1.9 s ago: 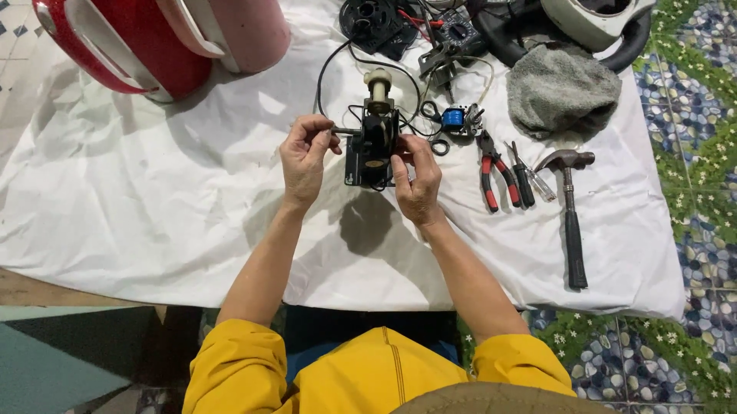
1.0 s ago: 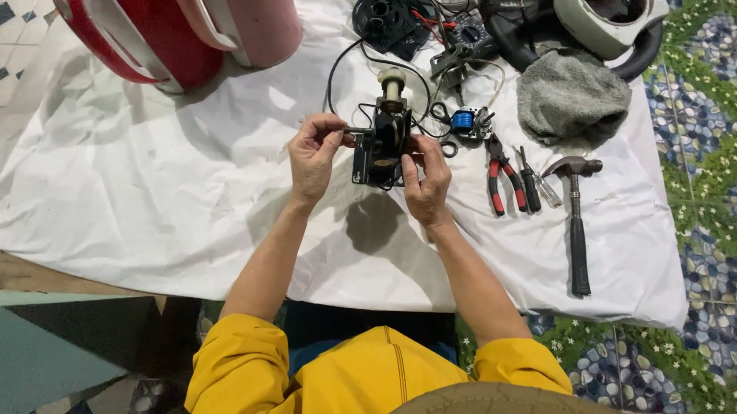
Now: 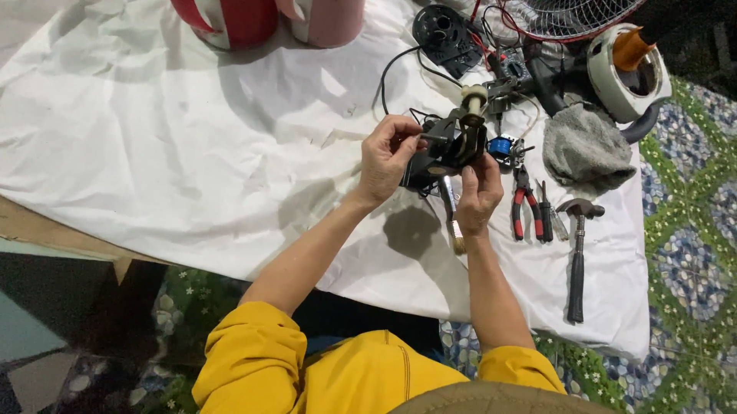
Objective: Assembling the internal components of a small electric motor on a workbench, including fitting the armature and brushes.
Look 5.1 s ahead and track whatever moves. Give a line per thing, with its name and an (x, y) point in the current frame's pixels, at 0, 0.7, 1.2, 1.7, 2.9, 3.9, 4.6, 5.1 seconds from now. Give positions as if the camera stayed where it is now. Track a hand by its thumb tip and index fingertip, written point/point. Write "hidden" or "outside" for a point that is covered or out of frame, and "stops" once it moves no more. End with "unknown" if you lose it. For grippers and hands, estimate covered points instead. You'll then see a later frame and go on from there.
long metal bolt: (431, 138) (451, 144) (451, 144) (457, 144) (457, 144) (463, 143) stops
left hand: (415, 132)/(419, 130) (437, 137)/(442, 132) (435, 142)/(436, 133) (443, 141)/(443, 134) (440, 138)/(444, 137) (451, 137)/(443, 140) stops

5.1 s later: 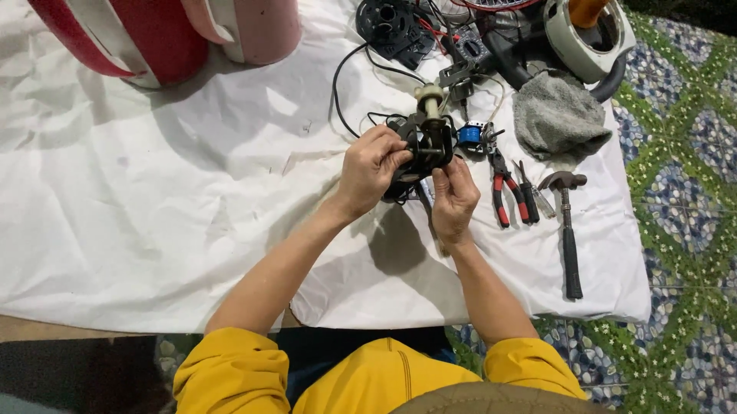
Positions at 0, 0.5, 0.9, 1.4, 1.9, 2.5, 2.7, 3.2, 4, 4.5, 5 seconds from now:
black motor assembly with cream spool: (421, 147) (423, 153) (427, 152) (428, 153) (427, 153) (423, 156) (430, 165) (416, 156) (414, 160) (403, 156) (400, 153)
long metal bolt: (425, 151) (425, 154) (431, 154) (433, 154) (431, 153) (426, 156) (433, 170) (420, 156) (417, 161) (400, 149) (395, 149)
left hand: (411, 149)/(406, 150) (413, 153)/(406, 148) (416, 152)/(414, 148) (414, 153)/(414, 151) (409, 154)/(414, 153) (407, 156)/(407, 161) (427, 176)/(426, 178) (404, 159)/(400, 149) (401, 165)/(398, 158) (386, 144)/(382, 140) (385, 146)/(377, 139)
right hand: (439, 166)/(437, 154) (448, 170)/(450, 149) (447, 169)/(450, 150) (450, 166)/(451, 150) (450, 167)/(451, 155) (445, 165)/(447, 156) (455, 161)/(454, 149) (439, 163)/(440, 154) (447, 164)/(444, 156) (432, 160)/(430, 144) (422, 160)/(423, 142)

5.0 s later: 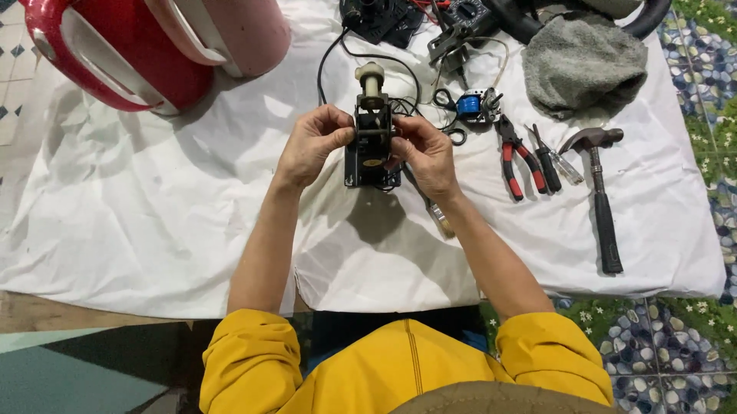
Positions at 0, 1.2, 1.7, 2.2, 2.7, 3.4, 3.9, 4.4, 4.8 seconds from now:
small metal nut: hidden hidden hidden hidden hidden hidden hidden (448, 164) (428, 149)
left hand: (359, 131)/(352, 125) (358, 134)/(350, 131) (353, 130)/(350, 129) (407, 145)/(339, 103) (390, 135)/(347, 111) (387, 140)/(349, 112) (395, 134)/(350, 113) stops
right hand: (391, 140)/(391, 121) (392, 139)/(393, 126) (440, 161)/(433, 167) (432, 172)/(434, 171) (406, 128)/(405, 118) (395, 125)/(398, 122) (389, 131)/(392, 122) (450, 154)/(452, 144) (454, 163)/(450, 164)

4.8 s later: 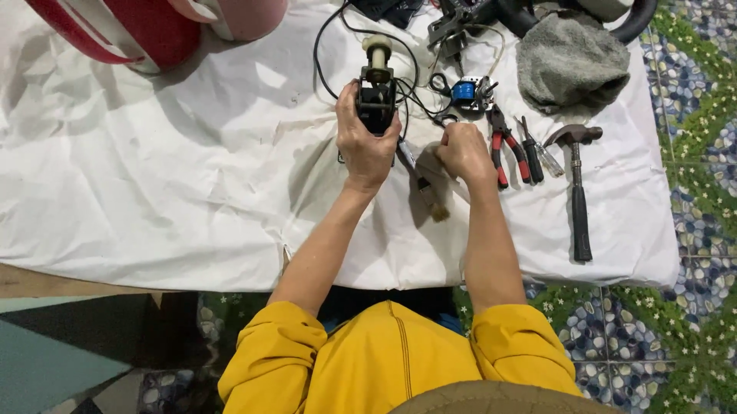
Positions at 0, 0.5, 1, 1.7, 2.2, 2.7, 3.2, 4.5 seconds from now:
small metal nut: (428, 131) (402, 99) (401, 105) stops
right hand: (449, 149)/(446, 149) (405, 108)/(399, 95) (403, 111)/(402, 95) (399, 110)/(402, 100) (402, 108)/(399, 100) (404, 106)/(400, 106) (401, 100)/(399, 112) (405, 109)/(410, 87)

